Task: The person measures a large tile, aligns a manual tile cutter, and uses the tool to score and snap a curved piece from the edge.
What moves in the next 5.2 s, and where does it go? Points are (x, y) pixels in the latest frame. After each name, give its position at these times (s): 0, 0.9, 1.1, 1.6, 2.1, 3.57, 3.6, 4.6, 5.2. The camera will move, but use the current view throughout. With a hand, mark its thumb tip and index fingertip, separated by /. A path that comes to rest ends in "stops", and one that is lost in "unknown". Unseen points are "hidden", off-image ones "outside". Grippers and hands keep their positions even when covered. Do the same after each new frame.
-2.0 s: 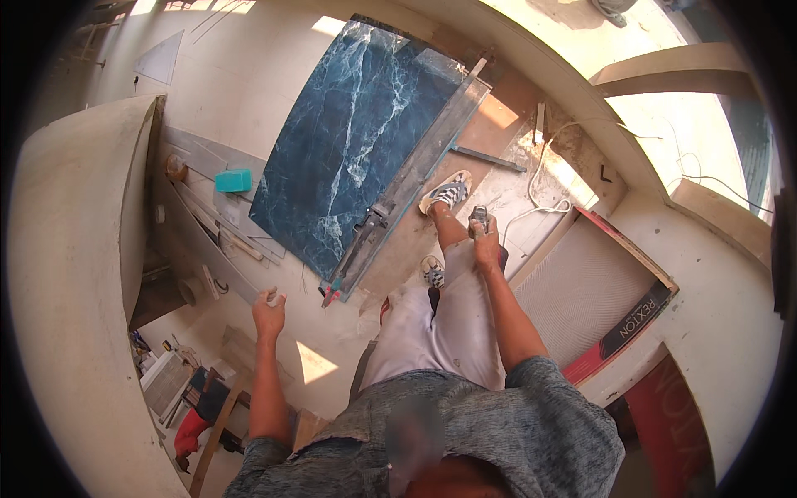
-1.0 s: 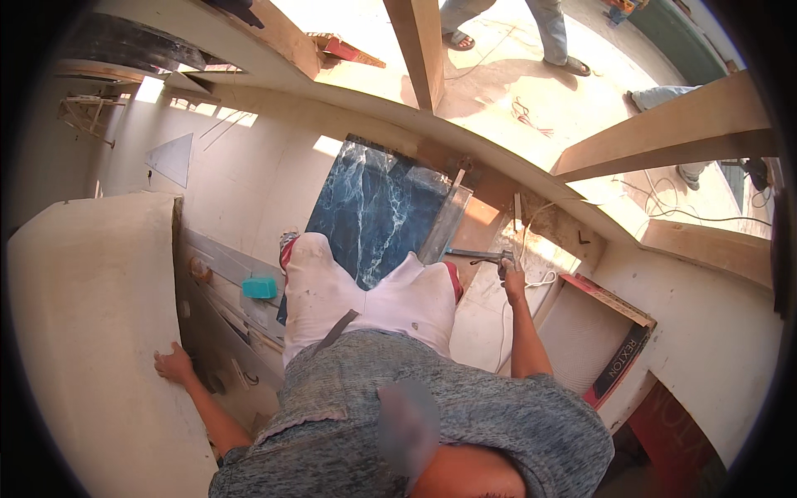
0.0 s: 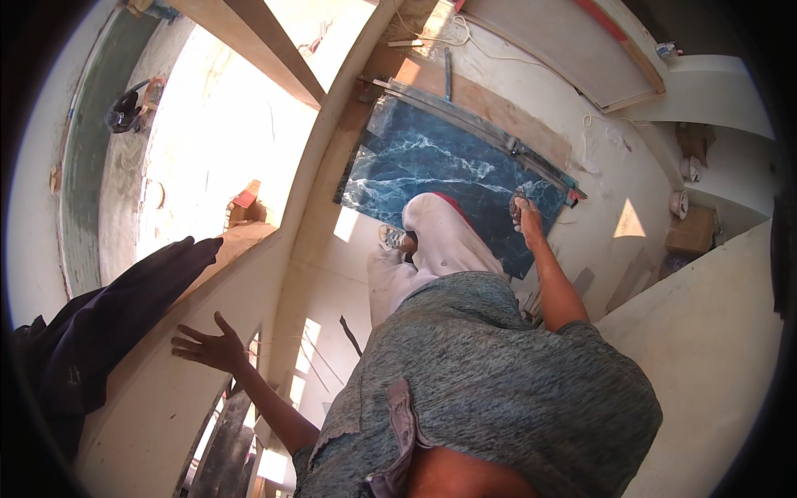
large blue marble tile: (436, 168) (436, 168) (436, 168) (436, 168) (436, 168) (476, 192) (476, 192) (471, 191) (469, 191)
manual tile cutter: (473, 128) (473, 128) (473, 128) (473, 128) (497, 132) (495, 121) stops
red and black tape measure: (517, 207) (470, 283) (456, 277) (451, 274) stops
left hand: (214, 313)/(177, 326) (356, 164)/(349, 154) (402, 148)/(401, 139) (470, 144)/(475, 131) (483, 131)/(482, 114) (484, 125)/(479, 111) stops
right hand: (518, 198)/(514, 202) (464, 274)/(471, 279) (453, 273)/(464, 277) (462, 269)/(472, 269) (553, 178)/(564, 180) (553, 226)/(551, 234) stops

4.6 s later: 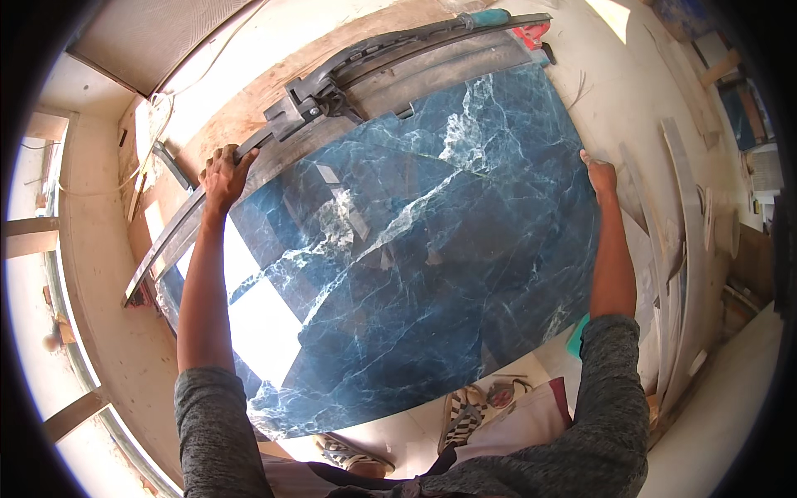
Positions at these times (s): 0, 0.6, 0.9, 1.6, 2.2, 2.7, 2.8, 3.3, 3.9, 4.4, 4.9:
manual tile cutter: (311, 118) (311, 121) (313, 118) (309, 122) (304, 119) (339, 99) (344, 100) (344, 104) (352, 97) (365, 92) (368, 96)
left hand: (255, 152)/(236, 149) (253, 154)/(232, 150) (254, 152)/(233, 149) (257, 153)/(238, 151) (259, 155)/(240, 154) (258, 158)/(240, 154) stops
right hand: (582, 150)/(587, 168) (580, 153)/(592, 168) (584, 154)/(589, 164) (450, 39)/(461, 14) outside outside outside (491, 7)/(497, 23) outside/(503, 8) outside/(550, 1) (570, 9)/(582, 16)

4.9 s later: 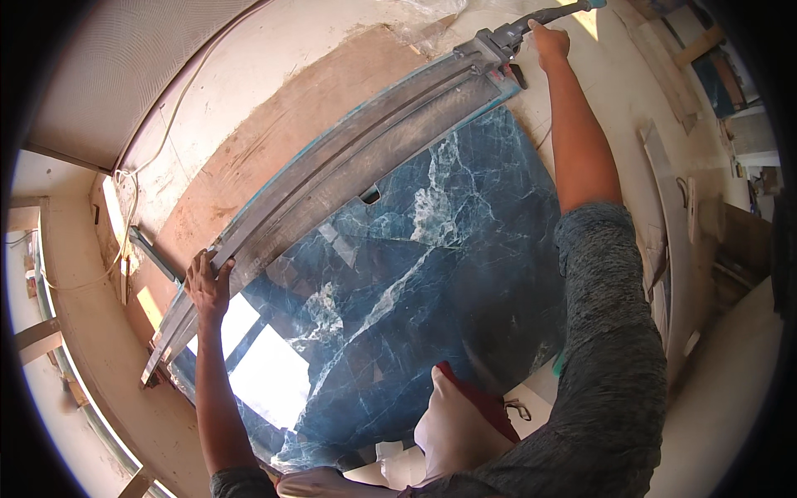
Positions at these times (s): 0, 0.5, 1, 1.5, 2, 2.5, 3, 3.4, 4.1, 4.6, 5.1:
large blue marble tile: (380, 299) (380, 299) (361, 332) (365, 316) (367, 307) (370, 307) (368, 303) (362, 307) (338, 332) stops
manual tile cutter: (324, 177) (283, 169) (248, 170) stops
left hand: (230, 262)/(213, 252) (227, 253)/(204, 244) (238, 412)/(214, 414) (253, 439)/(260, 441) (246, 450)/(258, 450) (248, 451)/(259, 451) (251, 451)/(260, 453) (253, 455)/(261, 457) (256, 448)/(258, 451) (256, 447)/(257, 448) (255, 444)/(257, 445)
right hand: (528, 27)/(541, 32) (545, 317)/(556, 305) (540, 341)/(536, 333) (540, 336)/(539, 327) (527, 332)/(528, 323) (530, 338)/(531, 328) (529, 337)/(531, 327) (529, 329)/(531, 319) (538, 318)/(536, 307) (538, 314)/(536, 304) (536, 302)/(533, 294)

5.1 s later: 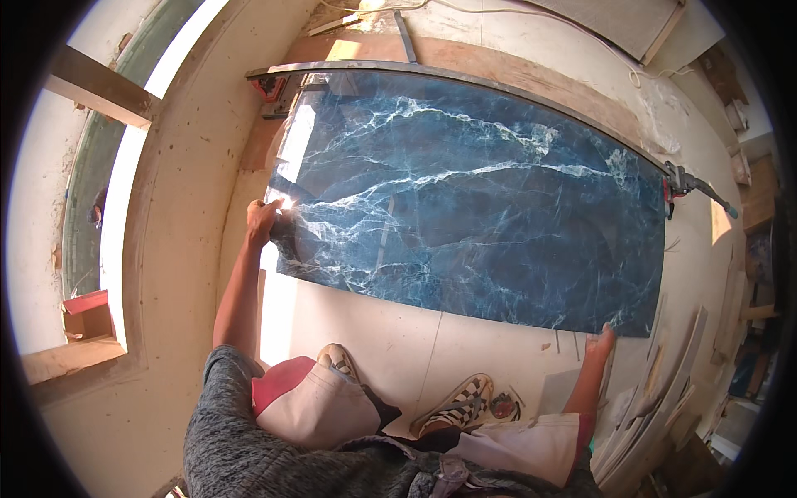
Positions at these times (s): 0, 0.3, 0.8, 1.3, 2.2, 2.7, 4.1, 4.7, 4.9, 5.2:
dark tile offcut: hidden hidden hidden hidden (407, 301) (407, 301) (433, 308) (449, 303) (449, 302) (458, 316)
left hand: (282, 199)/(276, 207) (279, 197)/(274, 203) (280, 193)/(274, 195) (281, 193)/(276, 195) (283, 191)/(280, 199) (262, 188)/(264, 190) (409, 302)/(399, 264) (399, 273)/(405, 260) (400, 277)/(398, 258) (412, 327)/(404, 289)
right hand: (608, 321)/(604, 320) (607, 318)/(604, 317) (605, 314)/(603, 316) (607, 313)/(604, 315) (605, 308)/(604, 307) (592, 297)/(592, 302) (531, 297)/(528, 292) (527, 298)/(519, 293) (525, 297)/(518, 291) (519, 309)/(513, 305)

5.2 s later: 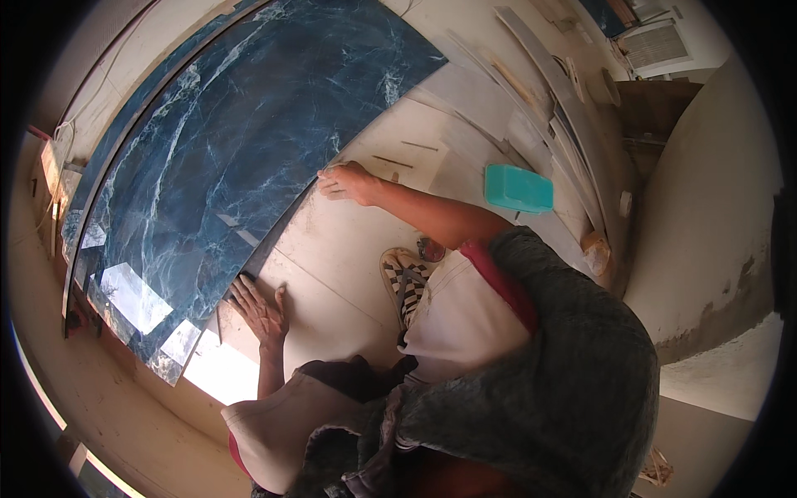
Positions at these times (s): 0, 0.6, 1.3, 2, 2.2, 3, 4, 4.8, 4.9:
red and black tape measure: (431, 248) (431, 248) (429, 248) (444, 199) (455, 182) (529, 6) outside outside outside
left hand: (281, 287)/(242, 275) (265, 283)/(252, 277) (238, 284)/(249, 282) (192, 132)/(179, 139) (180, 104)/(165, 96) (210, 71)/(194, 70) (213, 50)/(197, 71) (241, 29)/(238, 48) (241, 28)/(237, 47)
right hand: (320, 175)/(319, 178) (437, 161)/(444, 156) (433, 267)/(431, 238) (441, 218)/(445, 188) (453, 205)/(456, 176) (525, 27)/(532, 11) outside outside outside

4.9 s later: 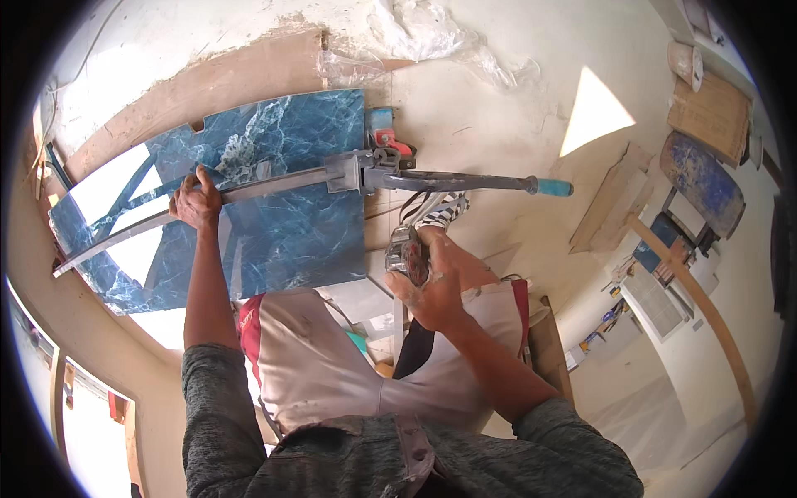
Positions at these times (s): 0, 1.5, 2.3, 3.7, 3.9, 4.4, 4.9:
large blue marble tile: (237, 205) (237, 205) (237, 205) (276, 171) (278, 169) (278, 158) (275, 164)
manual tile cutter: (255, 189) (255, 189) (255, 189) (255, 189) (255, 189) (319, 173) (330, 202)
red and black tape measure: (407, 255) (324, 123) (364, 106) (404, 194) stops
left hand: (202, 164)/(197, 174) (206, 162)/(207, 170) (210, 194)/(190, 216) (346, 226)/(344, 223) stops
right hand: (383, 281)/(411, 238) (358, 119)/(372, 95) (389, 43)/(360, 20) (319, 54)/(321, 50) (318, 52)/(321, 47) (477, 176)/(479, 170) (483, 196)/(493, 188)

